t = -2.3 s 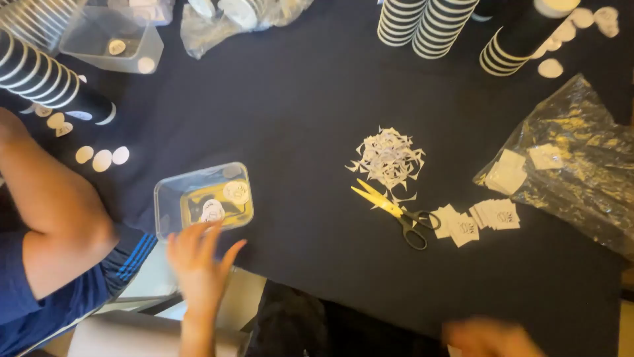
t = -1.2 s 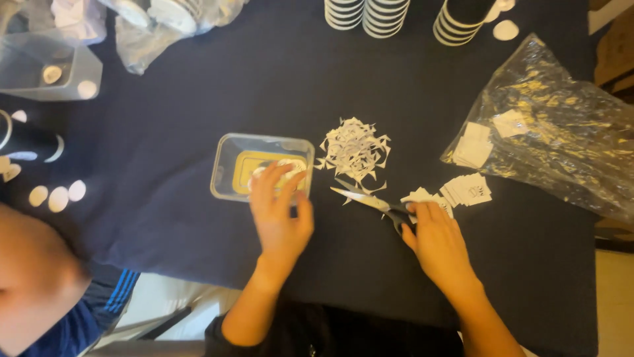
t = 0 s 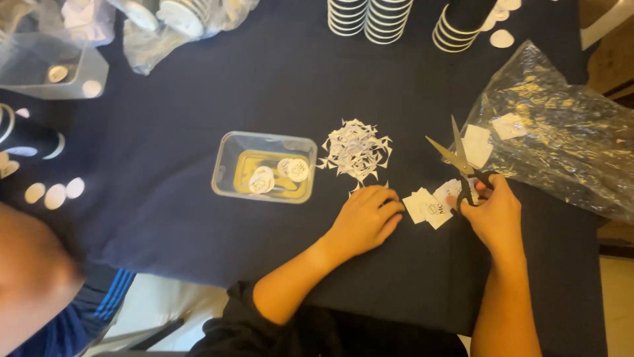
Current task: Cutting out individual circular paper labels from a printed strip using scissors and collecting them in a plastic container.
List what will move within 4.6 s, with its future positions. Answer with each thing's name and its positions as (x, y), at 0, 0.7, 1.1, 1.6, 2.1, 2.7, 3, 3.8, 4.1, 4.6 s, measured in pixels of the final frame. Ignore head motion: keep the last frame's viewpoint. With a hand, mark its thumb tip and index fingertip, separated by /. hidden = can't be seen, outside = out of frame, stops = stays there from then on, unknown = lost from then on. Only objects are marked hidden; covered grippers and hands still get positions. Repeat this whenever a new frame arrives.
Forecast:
black-handled scissors: (465, 169) (417, 186) (429, 181) (433, 186) (418, 197) (428, 194) (439, 185) (434, 272) (430, 230) (396, 208)
square printed paper label: (436, 210) (413, 189) (404, 179) (388, 161) (359, 133) (336, 135) (347, 132) (340, 211) (323, 180) (324, 141)
left hand: (400, 215)/(399, 210) (419, 213)/(407, 190) (397, 192)/(394, 174) (384, 178)/(390, 171) (350, 161)/(362, 150) (353, 161)/(356, 155) (363, 163)/(371, 159) (347, 238)/(357, 238) (344, 209)/(349, 205) (357, 174)/(357, 163)
right hand: (449, 200)/(479, 189) (418, 207)/(434, 189) (423, 202)/(442, 181) (414, 210)/(422, 193) (394, 231)/(395, 205) (402, 222)/(397, 205) (408, 210)/(414, 195) (416, 264)/(394, 273) (399, 255)/(404, 245) (375, 240)/(378, 226)

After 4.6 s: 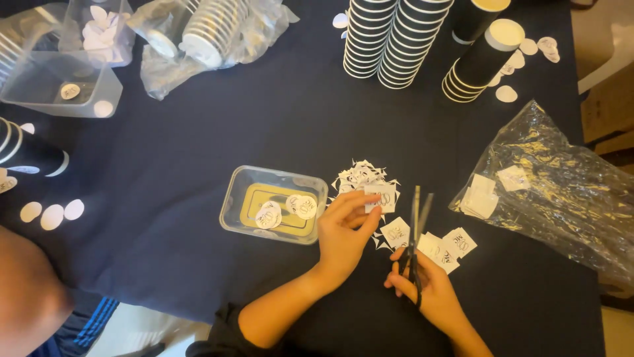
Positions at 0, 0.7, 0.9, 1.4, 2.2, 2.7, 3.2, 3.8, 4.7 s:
square printed paper label: (379, 199) (391, 215) (393, 217) (395, 221) (394, 220) (395, 222) stops
left hand: (379, 209)/(380, 198) (384, 220)/(387, 206) (387, 225)/(388, 210) (390, 228)/(390, 212) (390, 227)/(390, 211) (390, 227)/(392, 214) (389, 227)/(393, 214) (388, 227)/(387, 210) (389, 230)/(387, 215)
right hand: (389, 276)/(392, 260) (394, 268)/(388, 254) (396, 271)/(386, 256) (400, 272)/(387, 259) (394, 266)/(391, 261) (398, 270)/(392, 261) (403, 268)/(397, 261) (402, 270)/(393, 258) (398, 270)/(388, 257)

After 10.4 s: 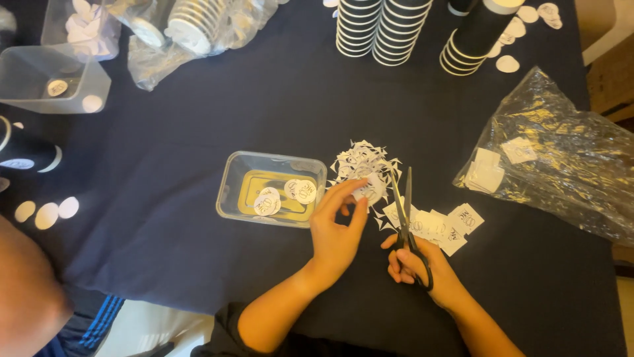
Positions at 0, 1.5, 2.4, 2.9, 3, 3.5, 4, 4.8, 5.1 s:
black-handled scissors: (405, 227) (539, 210) (519, 209) (461, 211) (439, 215) (402, 233) (405, 232) (395, 239) (397, 240)
square printed paper label: (371, 189) (379, 195) (379, 196) (380, 197) (379, 195) (379, 194) (383, 196) (373, 187) (363, 178)
left hand: (362, 199)/(366, 184) (373, 204)/(378, 187) (373, 204)/(379, 187) (373, 205)/(379, 188) (371, 203)/(376, 186) (370, 200)/(377, 184) (379, 204)/(381, 185) (370, 197)/(370, 178) (358, 190)/(357, 171)
right hand: (397, 250)/(384, 249) (537, 224)/(499, 207) (515, 224)/(480, 209) (456, 226)/(431, 221) (432, 232)/(412, 230) (396, 254)/(384, 258) (395, 254)/(386, 256) (389, 264)/(382, 266) (398, 269)/(391, 278)

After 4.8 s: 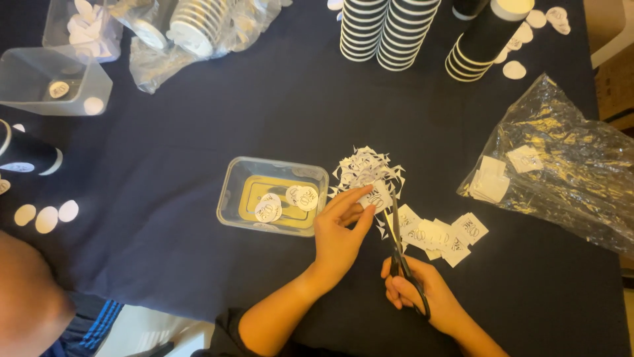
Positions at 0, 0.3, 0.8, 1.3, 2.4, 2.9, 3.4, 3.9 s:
black-handled scissors: (397, 250) (400, 251) (404, 255) (404, 243) stops
square printed paper label: (375, 197) (365, 189) (369, 193) (385, 210) (396, 220) stops
left hand: (372, 208)/(373, 189) (360, 201)/(359, 181) (363, 203)/(366, 185) (384, 217)/(388, 208) (390, 226)/(400, 216) (392, 225)/(398, 212) (388, 224)/(399, 211) (395, 227)/(398, 210)
right hand: (391, 277)/(384, 277) (400, 282)/(393, 290) (406, 280)/(393, 290) (388, 269)/(386, 267) (395, 263)/(389, 262) stops

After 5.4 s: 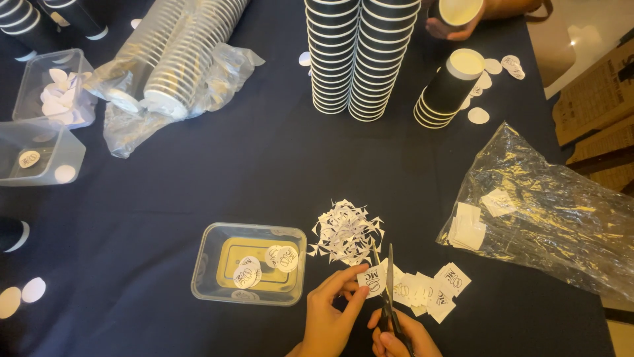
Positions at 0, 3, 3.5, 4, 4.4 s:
left hand: (366, 288)/(368, 266) (364, 288)/(374, 279) stops

